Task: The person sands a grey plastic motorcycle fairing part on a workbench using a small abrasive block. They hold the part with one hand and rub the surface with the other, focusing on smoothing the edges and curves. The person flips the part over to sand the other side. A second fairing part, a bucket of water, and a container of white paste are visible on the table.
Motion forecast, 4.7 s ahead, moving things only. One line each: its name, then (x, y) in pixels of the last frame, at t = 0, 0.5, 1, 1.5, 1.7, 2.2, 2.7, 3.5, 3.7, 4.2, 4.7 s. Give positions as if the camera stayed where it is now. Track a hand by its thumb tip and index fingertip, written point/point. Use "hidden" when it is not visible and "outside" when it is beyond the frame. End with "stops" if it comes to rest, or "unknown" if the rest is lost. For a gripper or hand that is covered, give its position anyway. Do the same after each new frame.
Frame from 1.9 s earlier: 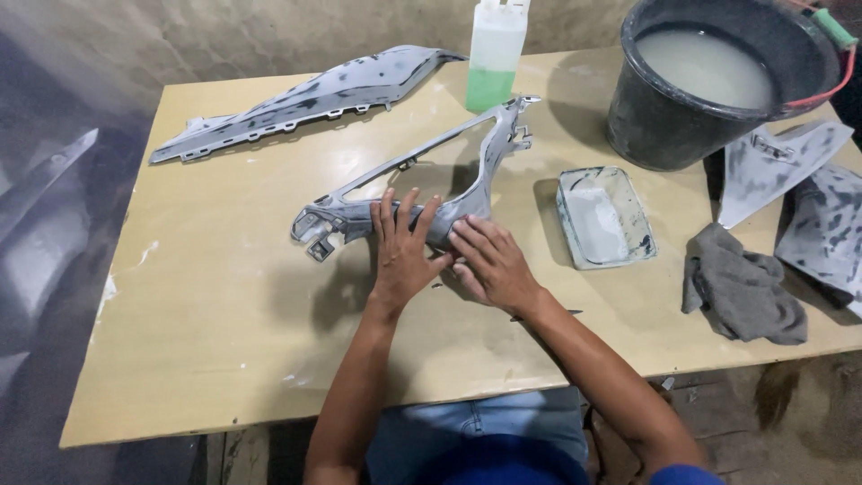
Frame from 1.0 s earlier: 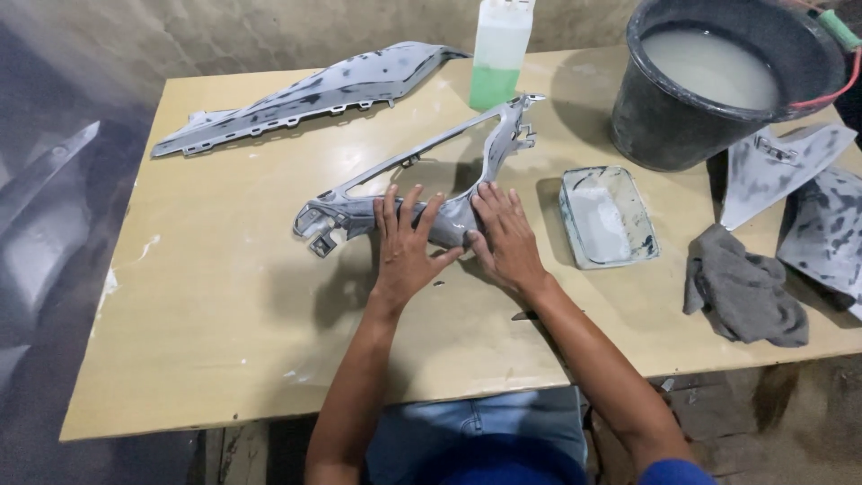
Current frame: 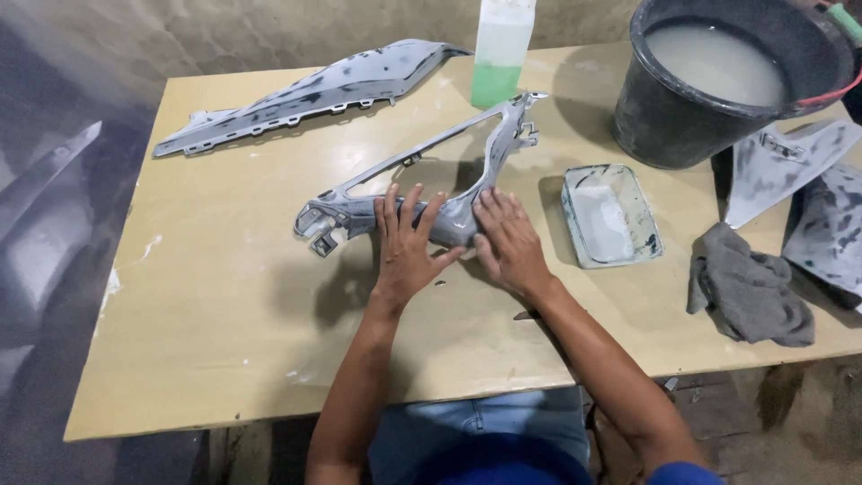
right hand: (475, 240)/(468, 212) (473, 251)/(463, 223) (481, 245)/(473, 219) (474, 250)/(460, 228) (477, 244)/(466, 221) (476, 245)/(466, 222) (479, 241)/(465, 221) (471, 247)/(459, 228) (473, 247)/(465, 224) (480, 242)/(470, 223) (481, 244)/(472, 224)

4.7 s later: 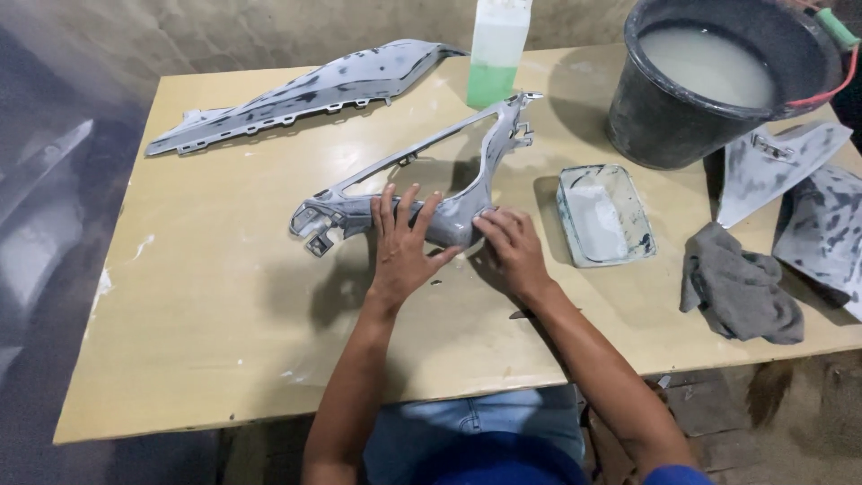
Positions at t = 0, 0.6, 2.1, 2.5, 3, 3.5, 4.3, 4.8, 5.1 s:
right hand: (478, 243)/(469, 222) (482, 236)/(470, 216) (486, 232)/(469, 212) (486, 230)/(470, 211) (462, 255)/(451, 235) (486, 229)/(474, 202) (464, 248)/(457, 224) (486, 227)/(476, 204) (479, 242)/(468, 216)

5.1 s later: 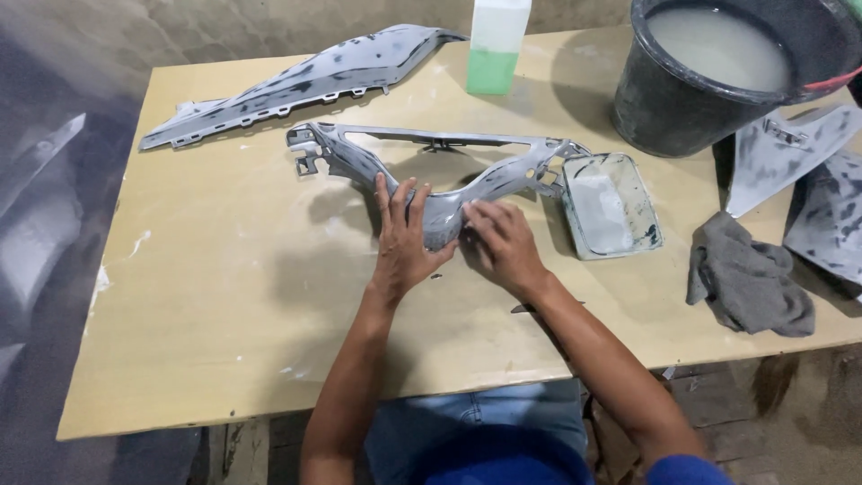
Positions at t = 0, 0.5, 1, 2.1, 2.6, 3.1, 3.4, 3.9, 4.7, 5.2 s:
grey V-shaped plastic fairing part: (439, 205) (440, 203) (438, 204) (438, 205) (438, 204) (441, 203) (442, 201) (441, 198) (451, 184) (456, 182)
small dark abrasive pad: hidden (495, 204) (487, 208) (478, 203) hidden hidden hidden (487, 200) (496, 213) (486, 230)
left hand: (454, 243)/(431, 185) (455, 244)/(431, 184) (455, 243)/(431, 185) (455, 244)/(430, 185) (454, 243)/(430, 184) (452, 247)/(434, 184) (442, 253)/(439, 185) (432, 248)/(447, 190) stops
right hand: (477, 234)/(466, 207) (481, 228)/(474, 196) (471, 230)/(470, 194) (469, 232)/(467, 197) (474, 236)/(466, 204) (474, 235)/(465, 205) (473, 234)/(466, 206) (493, 215)/(484, 200) (492, 224)/(490, 195) (487, 232)/(476, 220)

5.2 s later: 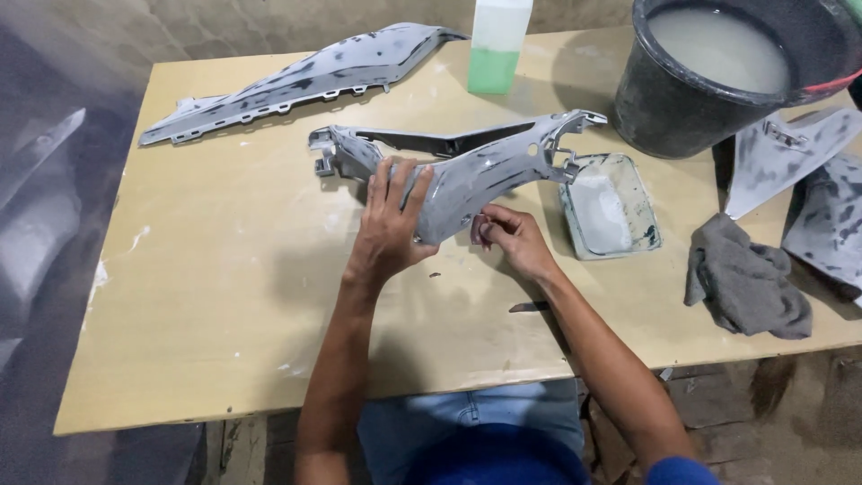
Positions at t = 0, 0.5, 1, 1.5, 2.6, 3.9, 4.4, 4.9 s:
grey V-shaped plastic fairing part: (453, 179) (444, 169) (443, 165) (450, 167) (458, 167) (449, 174) stops
small dark abrasive pad: (482, 228) (507, 212) (462, 202) (472, 207) hidden (473, 209) stops
left hand: (430, 241)/(432, 169) (420, 232)/(416, 149) (455, 247)/(421, 156) (465, 248)/(432, 163) (464, 240)/(441, 152) (463, 246)/(439, 159) (466, 254)/(438, 167) (466, 249)/(438, 173)
right hand: (484, 230)/(472, 218) (506, 210)/(507, 189) (470, 196)/(449, 181) (482, 192)/(464, 176) (601, 226)/(589, 215) (481, 187)/(459, 171) (460, 203)/(440, 186) (474, 198)/(455, 177)

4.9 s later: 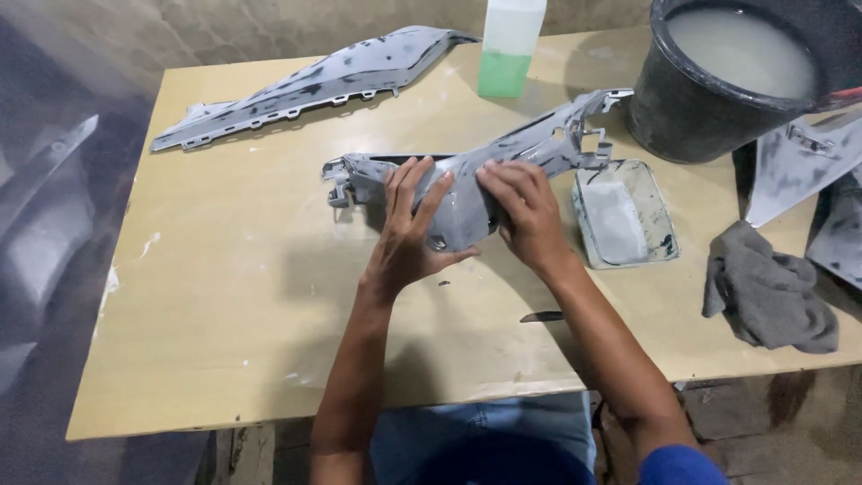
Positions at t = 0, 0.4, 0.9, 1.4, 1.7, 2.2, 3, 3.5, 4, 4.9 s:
small dark abrasive pad: (492, 210) (490, 209) (472, 204) (471, 176) (476, 175) (484, 175) (485, 187) (486, 194) (504, 202) (488, 188)
right hand: (490, 199)/(472, 177) (489, 200)/(471, 182) (477, 223)/(452, 210) (480, 213)/(452, 195) (482, 225)/(453, 211) (490, 211)/(466, 193) (495, 210)/(472, 193) (492, 216)/(467, 201) (508, 197)/(490, 179) (482, 217)/(467, 198)

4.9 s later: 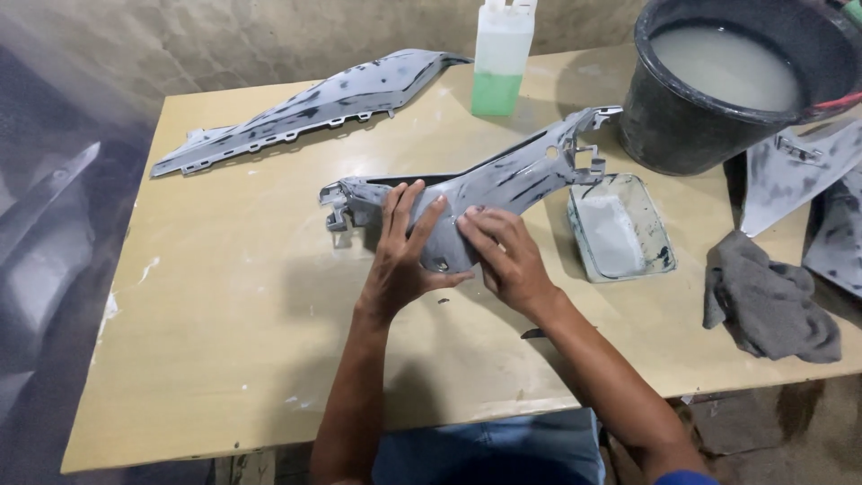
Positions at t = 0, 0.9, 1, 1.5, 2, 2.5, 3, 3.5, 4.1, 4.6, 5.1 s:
small dark abrasive pad: (477, 212) (474, 214) (491, 227) (471, 214) (475, 221) (479, 227) (482, 233) (471, 220) (473, 216) (475, 213) (479, 239)
right hand: (472, 240)/(457, 221) (469, 241)/(458, 221) (486, 223)/(476, 203) (466, 242)/(451, 223) (474, 230)/(458, 212) (469, 243)/(451, 225) (480, 225)/(463, 208) (473, 241)/(456, 227) (483, 229)/(463, 212) (478, 236)/(454, 220) (480, 227)/(458, 212)

